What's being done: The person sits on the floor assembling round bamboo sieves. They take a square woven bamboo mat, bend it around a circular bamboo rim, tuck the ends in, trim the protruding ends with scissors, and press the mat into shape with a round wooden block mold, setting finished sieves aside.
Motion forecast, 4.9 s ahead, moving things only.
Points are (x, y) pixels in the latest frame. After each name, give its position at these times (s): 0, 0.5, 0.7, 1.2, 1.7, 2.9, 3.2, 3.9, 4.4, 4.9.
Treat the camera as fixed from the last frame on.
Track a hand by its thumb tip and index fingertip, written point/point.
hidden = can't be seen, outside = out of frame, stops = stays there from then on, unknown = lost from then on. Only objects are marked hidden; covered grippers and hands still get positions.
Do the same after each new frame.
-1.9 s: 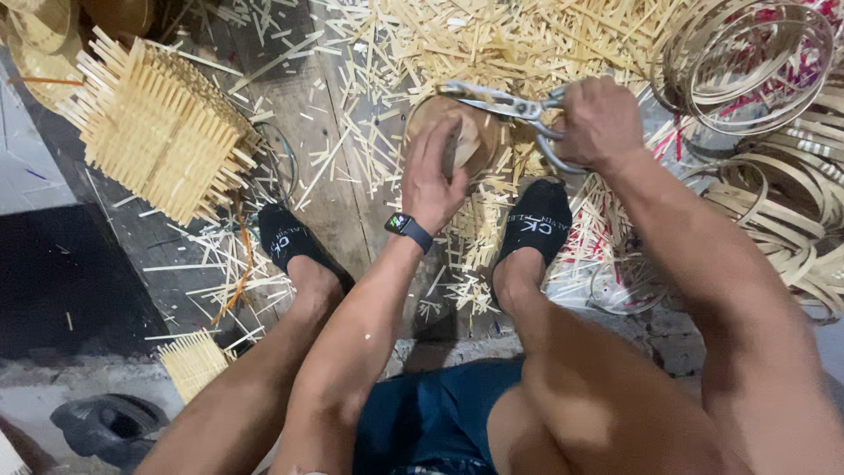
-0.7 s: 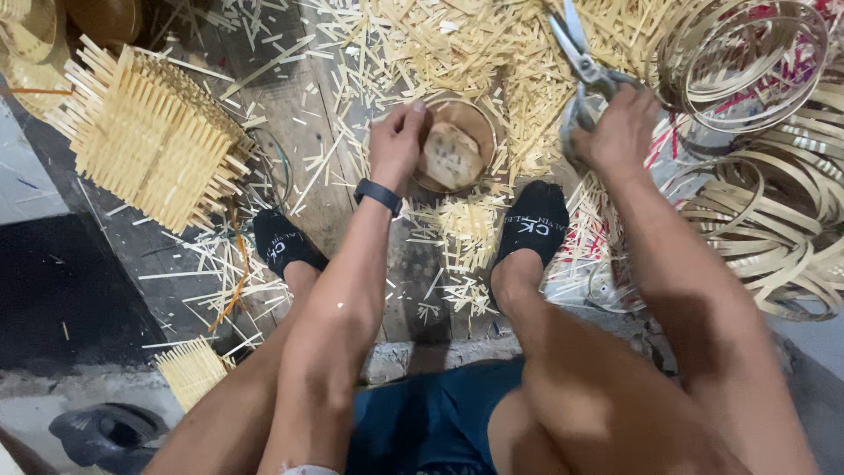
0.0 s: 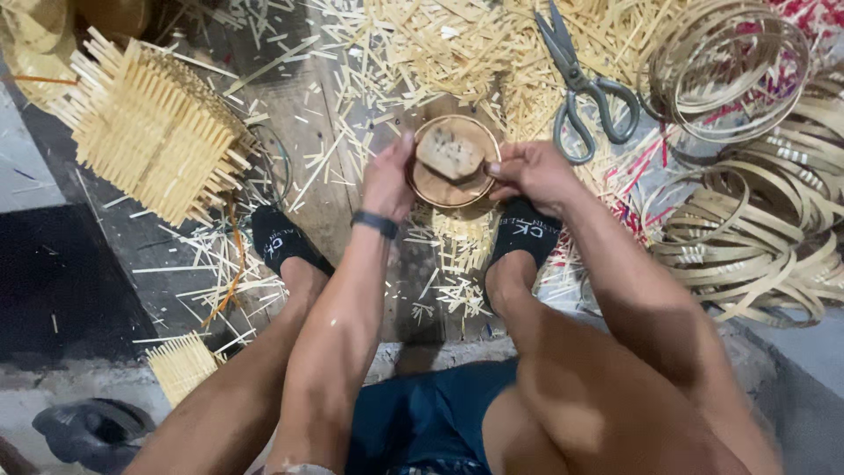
round wooden mold with handle: (452, 158) (455, 158) (467, 168) (465, 162) (449, 156) hidden hidden hidden hidden hidden
small round bamboo sieve: (455, 161) (455, 160) (453, 152) (313, 134) hidden hidden hidden hidden hidden hidden
square woven bamboo mat: hidden hidden hidden hidden hidden (379, 164) (422, 152) (423, 140) stops
left hand: (412, 143)/(422, 143) (429, 178)/(430, 172) (439, 159)/(432, 149) (241, 123)/(267, 114) (379, 131)/(390, 153) (405, 205)/(412, 184) (423, 187)/(399, 167) (381, 146)/(374, 147) (364, 144)/(341, 137) (350, 129)/(319, 108)
right hand: (491, 165)/(488, 165) (490, 167)/(495, 168) (472, 179)/(484, 159) (493, 172)/(484, 168) (478, 173)/(470, 178) (505, 138)/(479, 142) (476, 147)/(482, 141) (471, 141)/(482, 131) (671, 101)/(702, 87) (703, 109)/(708, 108)

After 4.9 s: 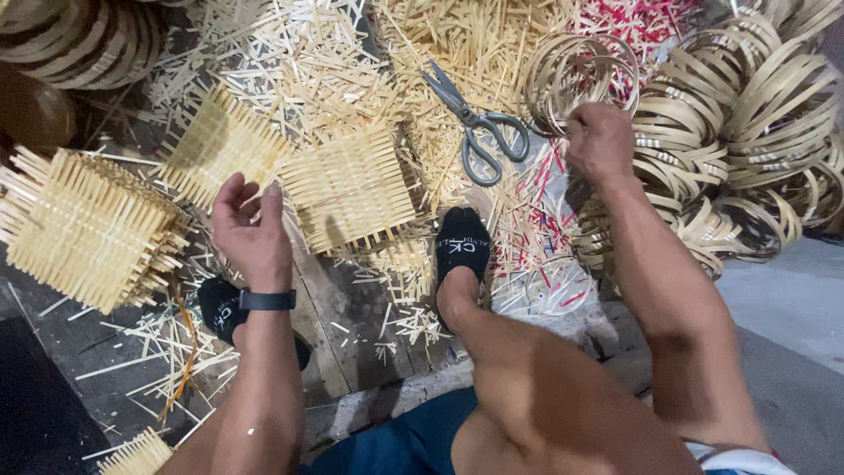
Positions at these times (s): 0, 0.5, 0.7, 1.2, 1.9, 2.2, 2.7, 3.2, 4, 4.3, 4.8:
thin bamboo rim ring: (589, 82) (435, 213) (427, 282) (388, 289) (333, 209) (352, 185) (355, 184) (357, 183) (359, 188) stops
left hand: (275, 189)/(244, 177) (369, 182)/(390, 187) (339, 207)/(381, 220) (266, 188)/(326, 224) (259, 177)/(274, 197) (304, 187)/(301, 186) (315, 192)/(308, 191) (319, 188)/(310, 188) (345, 133)/(343, 132) (347, 131)/(342, 144) (347, 131)/(344, 150)
right hand: (573, 121)/(576, 119) (477, 196)/(471, 157) (397, 234)/(401, 215) (318, 240)/(320, 213) (369, 161)/(373, 179) (387, 168)/(393, 159) (393, 165)/(396, 155) (391, 165)/(395, 156) (366, 217)/(375, 235) (365, 221)/(374, 240) (375, 155)/(386, 161)

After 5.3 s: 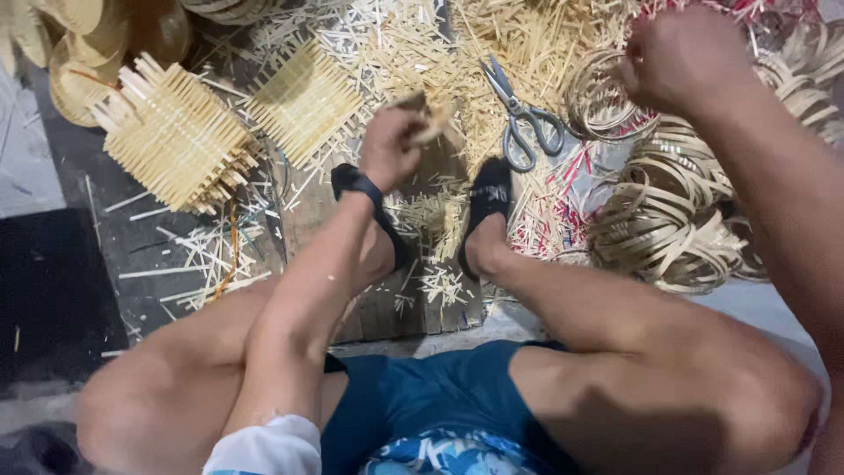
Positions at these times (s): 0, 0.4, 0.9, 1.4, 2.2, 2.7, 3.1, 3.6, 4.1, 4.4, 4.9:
large metal scissors: (517, 110) (516, 108) (534, 150) (496, 137) (495, 134) (484, 134) (475, 130) (474, 134) (480, 134) (476, 134) (491, 122)
round wooden mold with handle: (425, 125) (427, 155) (428, 142) (432, 139) (430, 142) (424, 142) (423, 148) (429, 142) (419, 137) (421, 138) (422, 143)
square woven bamboo mat: (429, 120) (430, 124) (430, 106) (426, 101) (421, 105) (411, 103) (412, 109) (411, 105) (414, 105) (416, 107) (419, 110)
thin bamboo rim ring: (426, 121) (425, 150) (426, 141) (430, 137) (426, 139) (420, 138) stops
left hand: (418, 136)/(422, 130) (444, 192)/(427, 149) (436, 177)/(448, 134) (445, 170)/(425, 120) (426, 166)/(431, 122) (440, 166)/(424, 130) (428, 176)/(437, 143) (422, 169)/(424, 124) (431, 163)/(412, 120) (429, 168)/(423, 121) (416, 169)/(422, 124)
right hand: (610, 81)/(630, 71) (520, 151)/(543, 123) (516, 176)/(536, 164) (506, 161)/(531, 145) (507, 150)/(531, 136) (497, 154)/(520, 133) (491, 147)/(515, 124) (496, 150)/(518, 138) (501, 143)/(517, 135) stops

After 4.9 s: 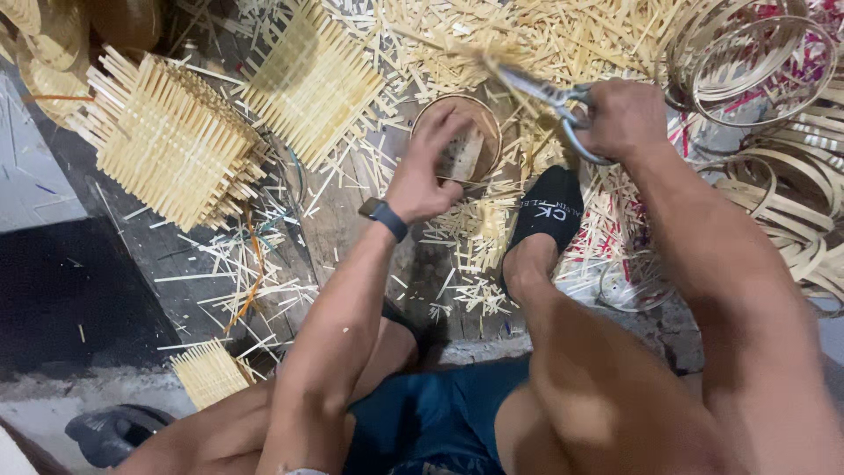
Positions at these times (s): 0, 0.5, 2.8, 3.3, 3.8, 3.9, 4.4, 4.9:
large metal scissors: (554, 96) (587, 71) stops
round wooden mold with handle: (460, 142) (475, 161) (470, 159) (451, 155) stops
square woven bamboo mat: (456, 119) (476, 123) hidden hidden hidden hidden hidden hidden
square woven bamboo mat: (313, 83) (313, 83) (313, 83) (313, 83) (313, 83) (313, 83) (320, 90) (368, 82)
thin bamboo rim ring: (456, 139) (476, 139) hidden hidden hidden hidden hidden hidden
left hand: (453, 175)/(461, 118) (450, 124)/(450, 112) (432, 143)/(439, 148) (343, 132)/(333, 111) (357, 134)/(350, 113) (366, 140)/(347, 102) (375, 133)/(386, 92) (425, 155)/(429, 136)
right hand: (566, 120)/(592, 111) (515, 146)/(518, 136) (507, 154)/(478, 140) (487, 156)/(488, 157) (495, 158)/(492, 164) (495, 158)/(492, 165) (498, 160)/(492, 167) (530, 132)/(501, 143)

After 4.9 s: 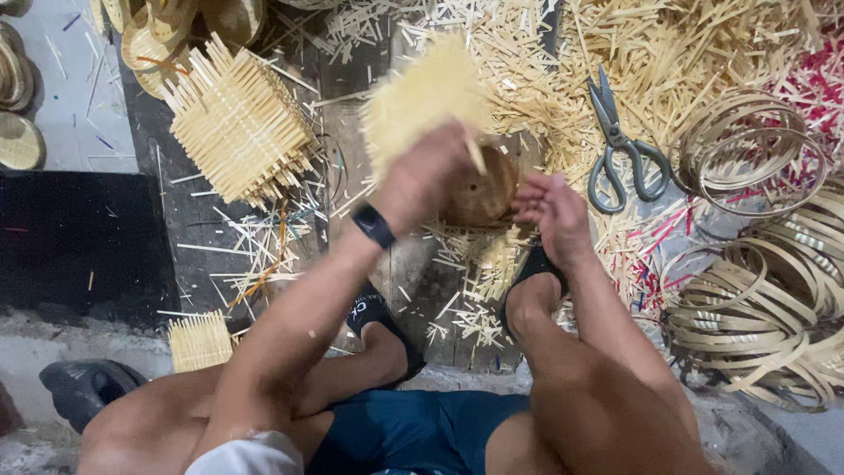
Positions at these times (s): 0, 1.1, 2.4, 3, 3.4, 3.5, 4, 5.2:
square woven bamboo mat: (425, 108) (462, 180) (477, 193) stops
thin bamboo rim ring: hidden hidden (615, 353) (493, 247) (464, 232) (472, 235) (474, 191) (478, 180)
left hand: (457, 181)/(464, 166) (434, 188)/(417, 166) (568, 246)/(577, 260) (439, 160)/(489, 204) (404, 157)/(421, 172) (415, 163)/(421, 184) (426, 150)/(429, 158) (439, 168)/(430, 160)
right hand: (554, 179)/(526, 184) (574, 168)/(588, 156) (629, 316)/(659, 295) (482, 269)/(506, 262) (523, 209)/(522, 205) (536, 169)/(526, 202) (521, 174)/(525, 172) (517, 172)/(526, 163)

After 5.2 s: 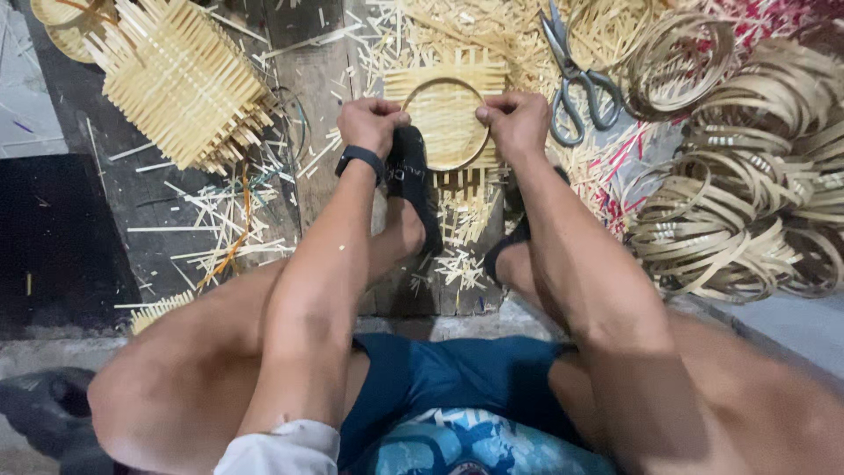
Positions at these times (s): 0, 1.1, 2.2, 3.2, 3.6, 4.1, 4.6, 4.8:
large metal scissors: (571, 71) (571, 71) (571, 71) (576, 60) (567, 118) (544, 95) (521, 85) (532, 87)
round wooden mold with handle: hidden hidden (450, 149) (459, 111) (462, 112) (460, 104) (465, 114) (454, 106)
square woven bamboo mat: (444, 116) (444, 116) (466, 128) (471, 76) (469, 75) (454, 75) (446, 83) (444, 73)
thin bamboo rim ring: (444, 124) (451, 125) (454, 149) (457, 110) (463, 108) (455, 105) (459, 114) (450, 103)
left hand: (404, 116)/(394, 109) (446, 68)/(448, 72) (440, 202)/(451, 183) (462, 152)/(482, 115) (469, 144)/(465, 100) (460, 130)/(448, 81) (451, 135)/(460, 86) (466, 137)/(456, 90)
right hand: (482, 111)/(490, 101) (441, 166)/(441, 180) (603, 130)/(613, 123) (573, 130)/(593, 100) (556, 163)/(584, 147) (549, 134)/(574, 112) (546, 119)/(563, 97) (546, 116)/(562, 102)

